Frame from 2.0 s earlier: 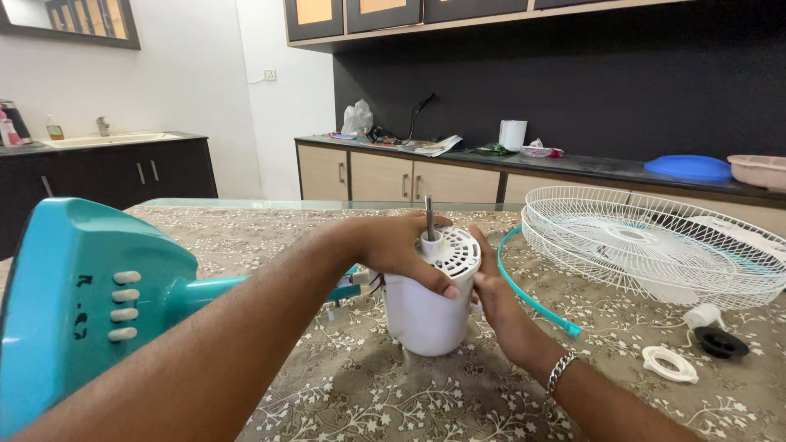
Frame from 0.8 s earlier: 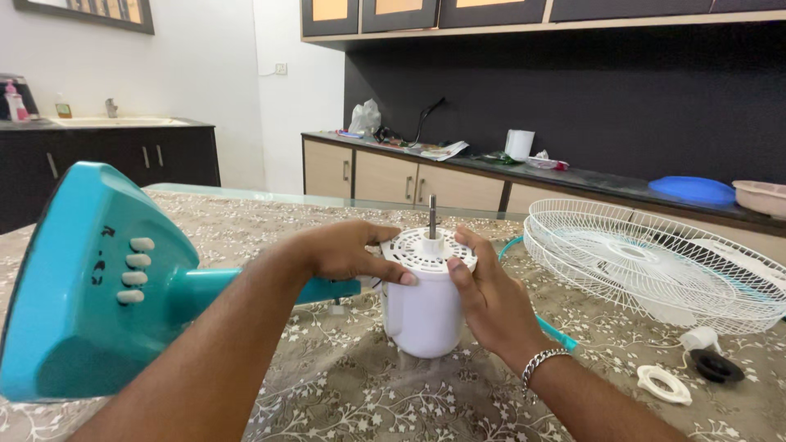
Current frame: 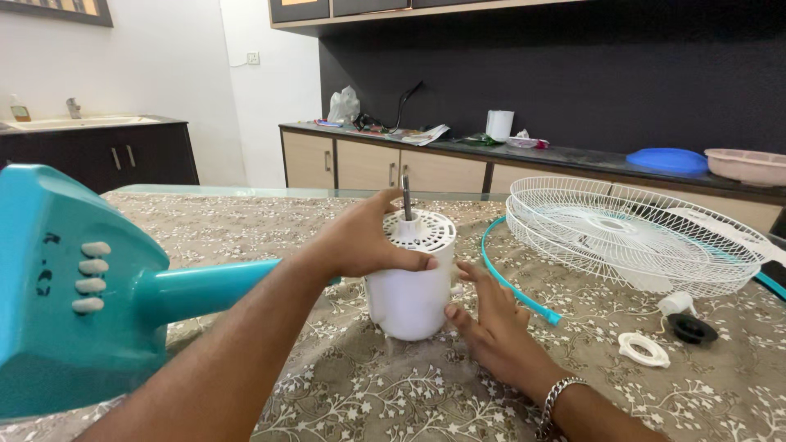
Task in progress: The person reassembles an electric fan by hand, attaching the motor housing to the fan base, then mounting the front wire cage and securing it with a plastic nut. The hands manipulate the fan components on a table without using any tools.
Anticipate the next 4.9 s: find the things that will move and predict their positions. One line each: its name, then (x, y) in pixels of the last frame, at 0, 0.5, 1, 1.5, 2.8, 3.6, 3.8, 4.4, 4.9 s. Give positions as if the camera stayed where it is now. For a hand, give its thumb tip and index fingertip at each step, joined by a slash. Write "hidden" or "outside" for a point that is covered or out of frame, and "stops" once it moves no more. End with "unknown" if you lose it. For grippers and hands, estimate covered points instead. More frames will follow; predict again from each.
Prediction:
teal fan body with white motor housing: (227, 282) (205, 288) (196, 288) (182, 286) (199, 281) (218, 268) (227, 252) (227, 265) (233, 257)
small white wing knob: (312, 305) (312, 305) (312, 305) (312, 305) (312, 305) (326, 295) (331, 285) stops
left hand: (429, 268)/(398, 193) (409, 273)/(388, 211) (407, 286)/(391, 211) (380, 280)/(369, 225) (247, 259)/(248, 285) (296, 244)/(303, 258) (300, 231)/(303, 242) (283, 246)/(300, 254) (284, 249)/(303, 255)
right hand: (449, 307)/(463, 266) (457, 298)/(474, 265) (430, 328)/(455, 281) (425, 336)/(457, 286) (406, 301)/(440, 220) (416, 316)/(458, 255) (420, 316)/(464, 252) (417, 314)/(464, 218) (419, 319)/(466, 226)

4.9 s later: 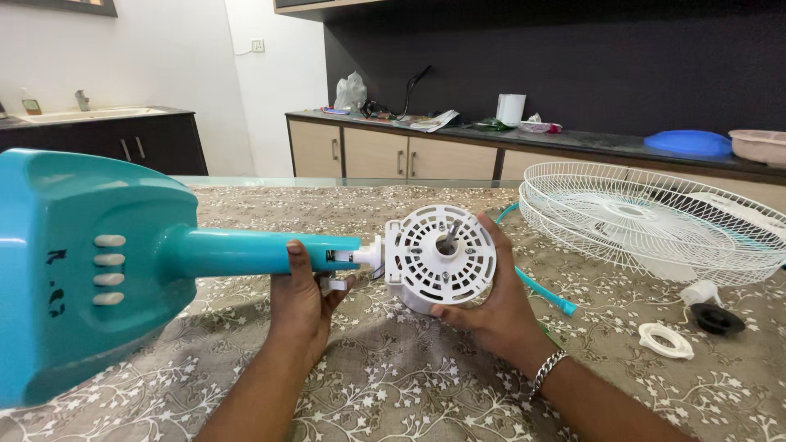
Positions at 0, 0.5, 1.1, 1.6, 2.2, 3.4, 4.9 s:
teal fan body with white motor housing: (239, 253) (235, 258) (241, 233) (244, 257) (235, 280) stops
left hand: (291, 243)/(311, 248) (300, 238)/(296, 247) (301, 238)/(295, 236) (316, 242)/(308, 250) (298, 251)/(316, 256) (297, 250)/(329, 260) (297, 252)/(314, 258)
right hand: (432, 314)/(480, 216) (428, 325)/(478, 226) (454, 288)/(479, 243) (457, 260)/(472, 223) (340, 324)/(342, 281) (316, 305)/(357, 312) (328, 322)/(327, 264)

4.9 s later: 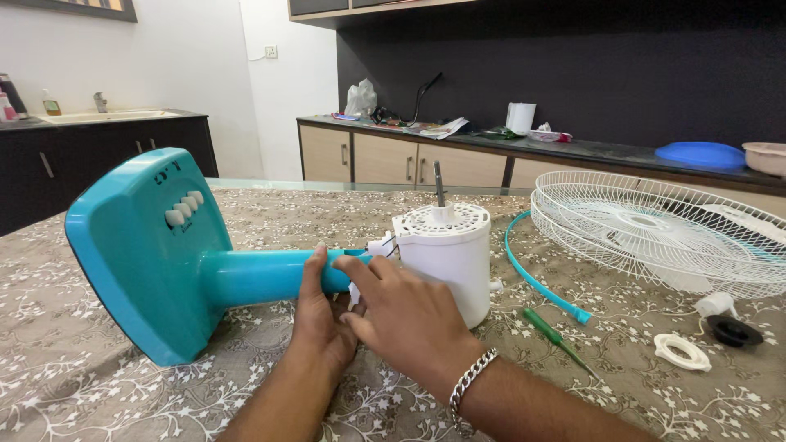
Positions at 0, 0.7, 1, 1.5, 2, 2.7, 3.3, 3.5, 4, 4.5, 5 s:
left hand: (317, 251)/(331, 259) (320, 251)/(335, 266) (317, 257)/(343, 271) (315, 252)/(333, 261) (314, 256)/(349, 277) (317, 249)/(342, 257) (319, 250)/(350, 284) (319, 250)/(349, 278) (317, 248)/(341, 257) (316, 249)/(340, 262) (318, 254)/(328, 263)
right hand: (348, 320)/(348, 263) (344, 344)/(373, 294) (334, 322)/(358, 312) (357, 317)/(377, 282) (341, 298)/(337, 320) (338, 308)/(371, 282) (360, 274)/(340, 302) (338, 286)/(356, 333) (343, 303)/(374, 288) (346, 277)/(359, 314) (388, 299)/(405, 310)

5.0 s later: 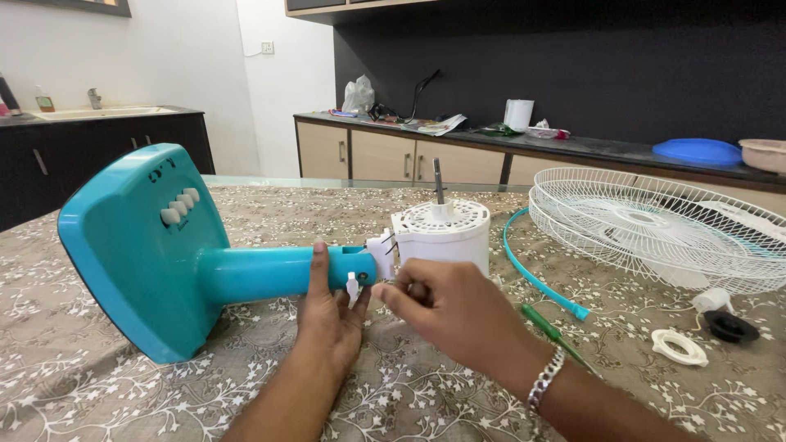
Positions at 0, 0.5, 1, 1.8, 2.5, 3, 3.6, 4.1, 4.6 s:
teal fan body with white motor housing: (255, 274) (256, 274) (262, 272) (250, 274) (252, 275) (256, 270) (262, 261) stops
left hand: (317, 251)/(327, 260) (345, 251)/(353, 265) (353, 249)/(367, 318) (444, 279)/(408, 190) (453, 305)/(433, 193) (456, 306)/(420, 195) (453, 308)/(416, 204) (450, 307)/(392, 218) (448, 303)/(390, 218)
right hand: (387, 296)/(405, 307) (472, 241)/(500, 214) (436, 299)/(477, 211) (432, 298)/(482, 225) (450, 299)/(489, 250) (455, 297)/(487, 245) (455, 298)/(497, 240) (458, 294)/(491, 235) (508, 268)/(520, 229)

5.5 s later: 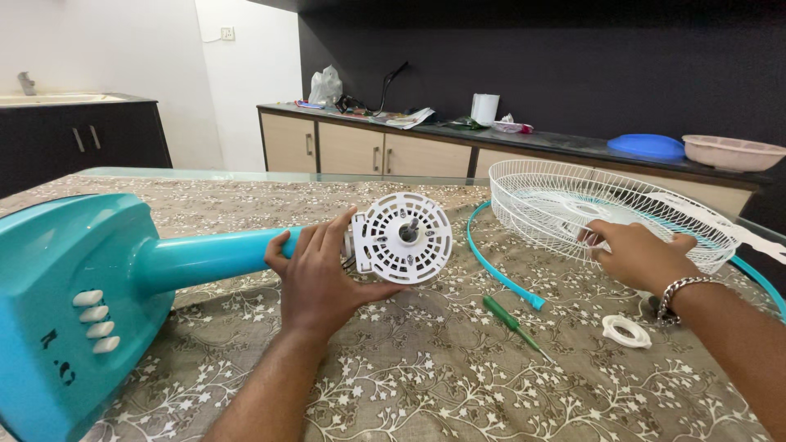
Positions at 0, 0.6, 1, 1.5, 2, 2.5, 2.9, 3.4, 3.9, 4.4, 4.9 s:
white wire fan cage with open hub: (604, 209) (604, 209) (604, 209) (604, 209) (604, 209) (604, 209) (606, 202) (445, 154) (411, 228) (398, 235) (397, 246)
black plastic nut: (660, 307) (660, 307) (666, 302) (671, 298) (589, 289) (587, 297) stops
left hand: (407, 296)/(351, 211) (409, 297)/(354, 212) (406, 297)/(354, 212) (409, 298)/(354, 213) (410, 303)/(358, 214) (407, 303)/(356, 214) (407, 303)/(358, 209) (388, 270)/(349, 209) (386, 276)/(366, 214) (385, 274)/(374, 221) (382, 269)/(381, 227)
right hand: (595, 257)/(588, 249) (502, 333)/(515, 323) (611, 283)/(617, 280) (644, 312)/(664, 293) (567, 296)/(582, 275) (619, 263)/(638, 237) (630, 242)/(637, 226) (642, 313)/(642, 291) (586, 375)/(581, 363) (538, 315)/(527, 264) (404, 221)/(400, 206)

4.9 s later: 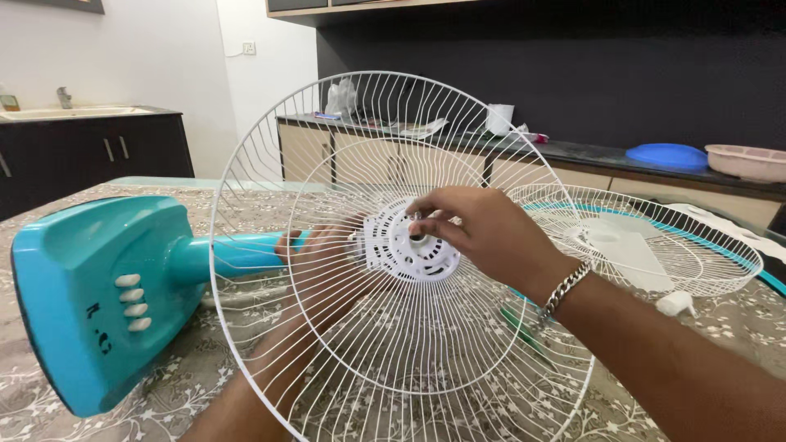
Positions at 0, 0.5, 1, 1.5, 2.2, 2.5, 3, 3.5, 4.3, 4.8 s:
teal fan body with white motor housing: (233, 254) (231, 254) (275, 245) (273, 242) (277, 246) (278, 245) (273, 245) (243, 249) (246, 253) (243, 269)
white wire fan cage with open hub: (408, 255) (415, 252) (418, 245) (420, 238) (422, 234) (420, 231) (420, 236) (424, 241) (424, 245) (428, 252)
left hand: (393, 277)/(393, 236) (376, 259)/(382, 227) (248, 168)/(266, 185) (254, 208)/(260, 209) (266, 190)/(275, 188) (271, 190)/(275, 188) (262, 197)/(242, 182) (426, 223)/(415, 205) (426, 216)/(416, 219) (440, 214)/(428, 224)
right hand: (414, 230)/(410, 216) (428, 220)/(420, 210) (423, 208)/(418, 198) (419, 196)/(415, 192) (420, 201)/(415, 197) (417, 202)/(413, 201) (418, 199)/(414, 195) (423, 195)/(424, 187) (550, 206)/(586, 170) (568, 200)/(570, 180)

